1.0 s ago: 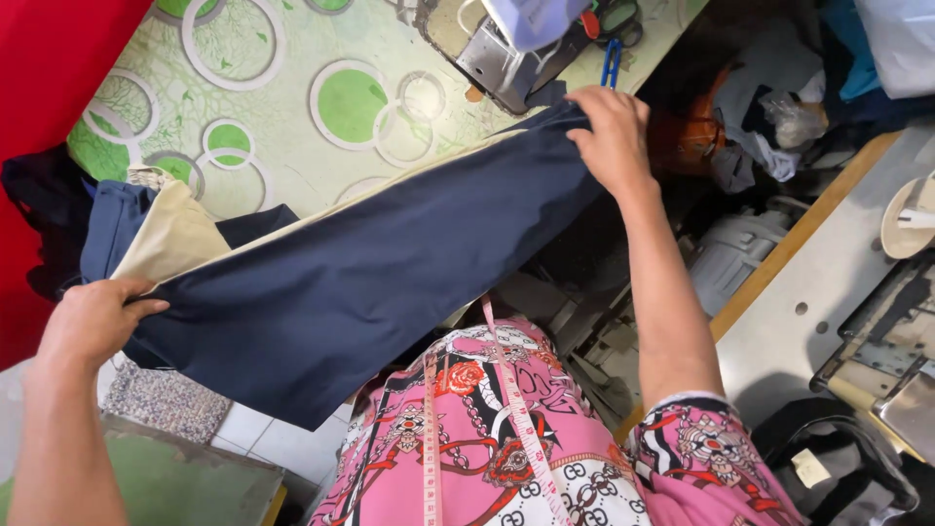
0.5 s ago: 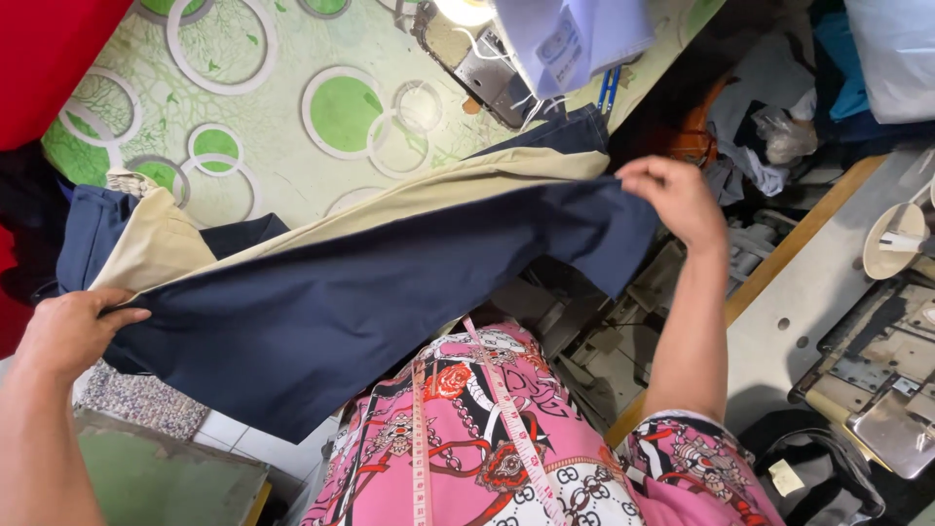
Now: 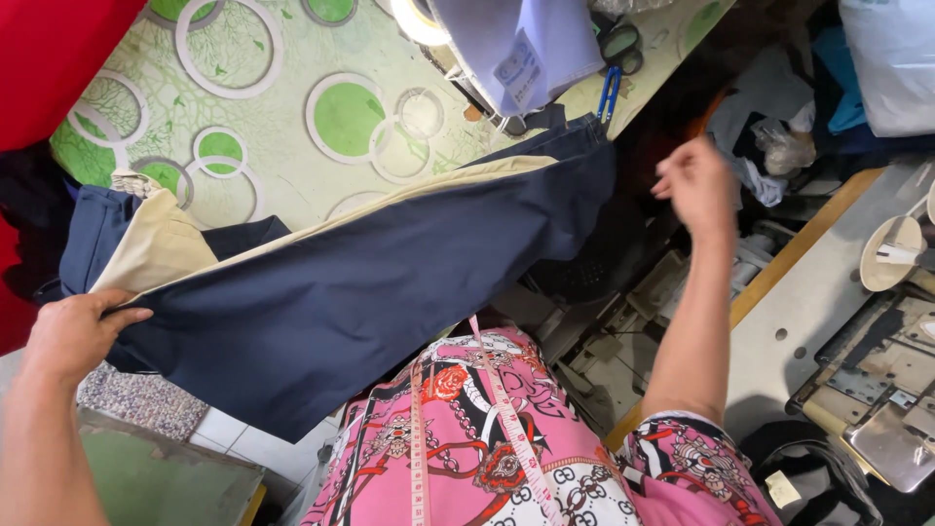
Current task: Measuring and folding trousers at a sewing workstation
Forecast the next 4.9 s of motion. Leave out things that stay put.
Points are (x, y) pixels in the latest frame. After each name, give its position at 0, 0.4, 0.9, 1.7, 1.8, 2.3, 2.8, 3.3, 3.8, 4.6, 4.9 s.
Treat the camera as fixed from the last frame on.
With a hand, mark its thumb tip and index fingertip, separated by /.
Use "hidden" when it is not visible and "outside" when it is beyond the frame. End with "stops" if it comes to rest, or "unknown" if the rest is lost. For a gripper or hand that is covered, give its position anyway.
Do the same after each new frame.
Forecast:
navy blue trousers: (348, 292) (348, 292) (345, 290) (349, 291) (348, 291) (366, 300) (367, 299) (355, 287) stops
beige trousers: (343, 221) (348, 217) (354, 216) (375, 209) (372, 210) (374, 211) (386, 205) (159, 255) (154, 258) (158, 261) (158, 251)
left hand: (148, 312)/(132, 298) (150, 311)/(132, 295) (155, 310)/(133, 294) (156, 310)/(138, 294) (158, 310)/(139, 295) (164, 311)/(153, 302) (159, 311)/(149, 301) (155, 312)/(140, 300) (157, 314)/(142, 302) (159, 315)/(147, 302) (163, 310)/(129, 291)
right hand: (669, 168)/(669, 168) (599, 195)/(594, 174) (578, 224)/(573, 201) (627, 131)/(626, 103) (601, 124)/(592, 106) (584, 112)/(589, 93) (625, 171)/(631, 158) (584, 115)/(606, 119) (589, 116)/(601, 109) (590, 109)/(598, 95) (595, 108)/(598, 102)

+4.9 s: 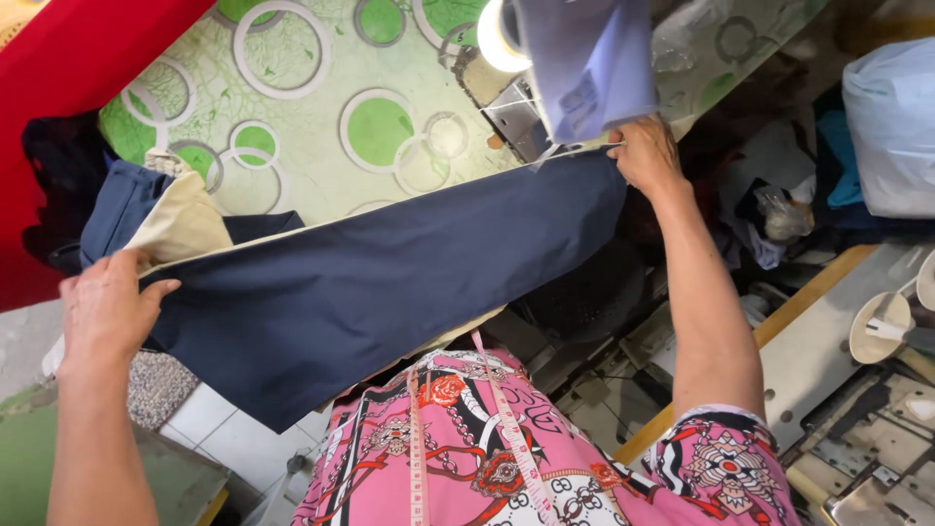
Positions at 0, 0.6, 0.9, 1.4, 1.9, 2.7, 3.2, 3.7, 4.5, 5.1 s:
navy blue trousers: (365, 285) (326, 287) (336, 292) (276, 354) (302, 301) (291, 306) (285, 313) (283, 317) (283, 313) (275, 314)
beige trousers: (183, 224) (225, 227) (232, 248) (438, 364) (510, 225) (497, 184) (152, 218) (146, 227) (142, 228) (325, 304)
orange thread snips: (615, 104) (615, 104) (615, 104) (615, 104) (615, 104) (513, 132) (451, 150) (438, 152) (441, 150) (514, 126)
left hand: (174, 282)/(144, 259) (625, 219)/(626, 186) (603, 269)/(603, 269) (412, 401)/(425, 398) (442, 174)/(443, 168) (437, 164)/(431, 157) (438, 165)/(432, 155) (438, 166)/(435, 157) (436, 165)/(433, 155) (435, 153)/(424, 152)
right hand: (611, 150)/(614, 144) (636, 200)/(643, 196) (632, 272)/(626, 256) (559, 380)/(558, 378) (540, 177)/(543, 168) (613, 99)/(613, 97) (448, 156)/(451, 145) (448, 155)/(449, 151) (442, 144)/(444, 139) (560, 128)/(577, 110)

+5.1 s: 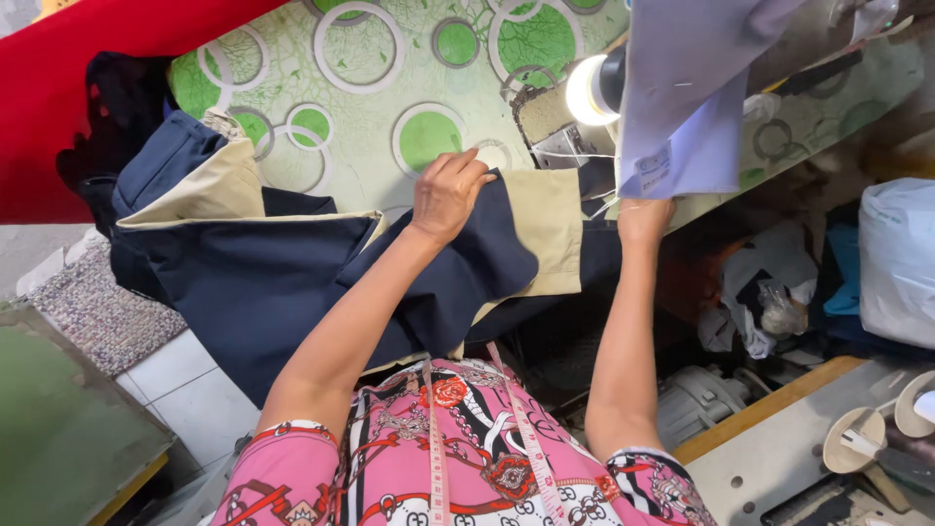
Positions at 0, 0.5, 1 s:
navy blue trousers: (304, 289) (363, 294) (396, 287)
orange thread snips: (568, 167) (628, 162) (628, 162)
left hand: (494, 174)/(484, 170) (628, 396)/(662, 331) (190, 229)/(124, 213)
right hand: (611, 179)/(629, 167) (698, 317)/(718, 294) (759, 395)/(817, 400)

